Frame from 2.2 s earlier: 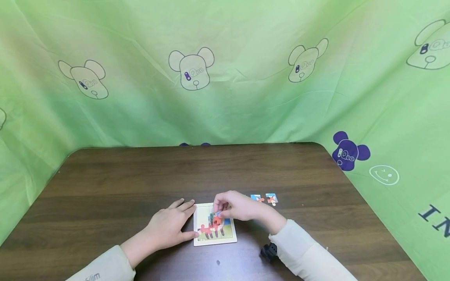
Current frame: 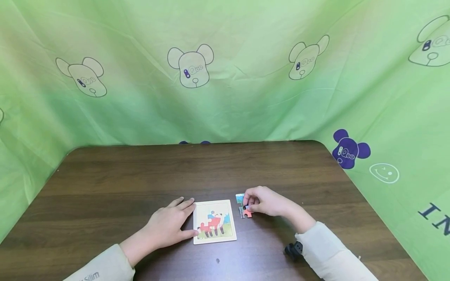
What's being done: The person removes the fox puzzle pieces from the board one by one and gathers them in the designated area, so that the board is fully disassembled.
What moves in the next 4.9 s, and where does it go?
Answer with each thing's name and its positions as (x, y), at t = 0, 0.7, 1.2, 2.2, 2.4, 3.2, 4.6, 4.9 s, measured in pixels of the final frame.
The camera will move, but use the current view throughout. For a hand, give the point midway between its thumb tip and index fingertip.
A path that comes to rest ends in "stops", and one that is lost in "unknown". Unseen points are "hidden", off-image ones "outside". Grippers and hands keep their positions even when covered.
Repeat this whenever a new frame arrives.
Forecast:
puzzle piece with red fox back and blue sky: (214, 219) (214, 219) (214, 219) (214, 218) (213, 219) (214, 219) (223, 216) (231, 216)
right hand: (260, 208) (245, 207) (228, 213) (227, 213) (227, 214) (225, 213) (238, 209) (243, 209)

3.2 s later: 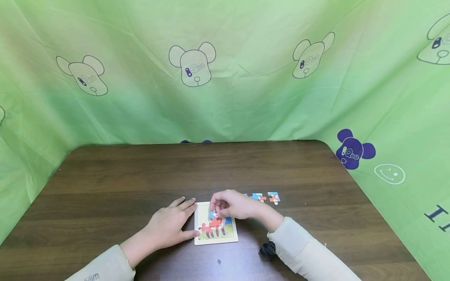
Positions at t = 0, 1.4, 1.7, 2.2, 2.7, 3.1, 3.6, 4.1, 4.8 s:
puzzle piece with red fox back and blue sky: (215, 219) (225, 217) (233, 217) (243, 216) (255, 216) (262, 215) (262, 214) (264, 215) (264, 219)
right hand: (227, 214) (240, 210) (245, 209) (256, 209) (268, 208) (275, 206) (277, 204) (274, 204) (249, 207)

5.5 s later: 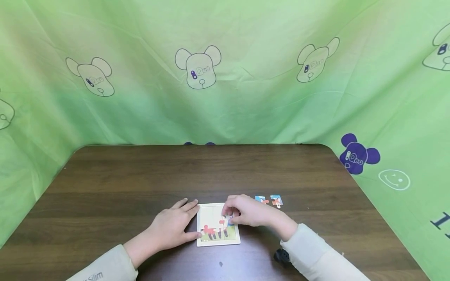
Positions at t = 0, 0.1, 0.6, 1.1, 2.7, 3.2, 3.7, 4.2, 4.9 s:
puzzle piece with white fox chest and blue patch: (228, 222) (228, 222) (228, 221) (228, 221) (240, 216) (250, 215) (260, 214) (270, 214) (282, 215)
right hand: (239, 219) (240, 220) (239, 221) (240, 220) (251, 215) (261, 213) (270, 212) (279, 211) (291, 212)

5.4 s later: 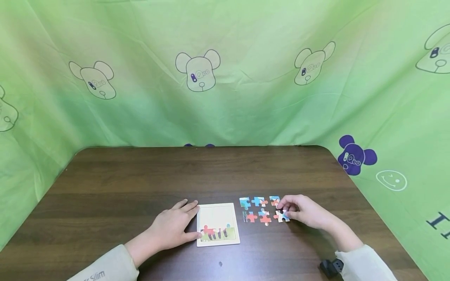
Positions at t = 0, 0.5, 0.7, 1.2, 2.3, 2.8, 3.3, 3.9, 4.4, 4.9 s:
right hand: (293, 212) (292, 209) (285, 207) (253, 210) (222, 230) (222, 230) (222, 228) (221, 228) (221, 228) (224, 226)

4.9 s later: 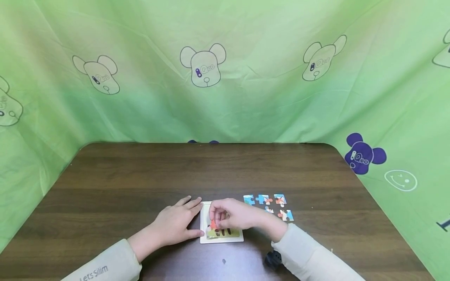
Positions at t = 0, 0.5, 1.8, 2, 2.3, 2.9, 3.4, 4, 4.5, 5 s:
corner puzzle piece with red fox tail and grass: (213, 229) (225, 223) (252, 228) (255, 229) (257, 231) (258, 234) stops
right hand: (228, 223) (239, 218) (266, 223) (268, 224) (270, 223) (272, 219) (257, 221) (238, 225) (240, 229) (240, 229)

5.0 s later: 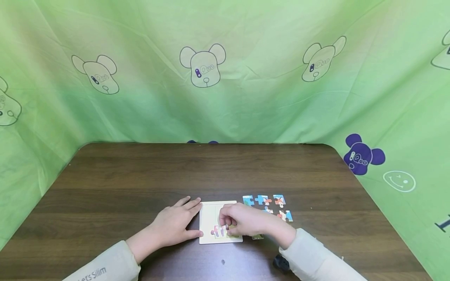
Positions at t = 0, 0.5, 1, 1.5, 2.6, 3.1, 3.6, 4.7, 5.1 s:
puzzle piece with dark fox legs and grass: (220, 232) (220, 232) (221, 232) (221, 233) (236, 231) (248, 228) (259, 226) (274, 231) (277, 232)
right hand: (239, 230) (238, 229) (238, 230) (237, 229) (254, 227) (262, 224) (274, 222) (290, 226) (290, 227)

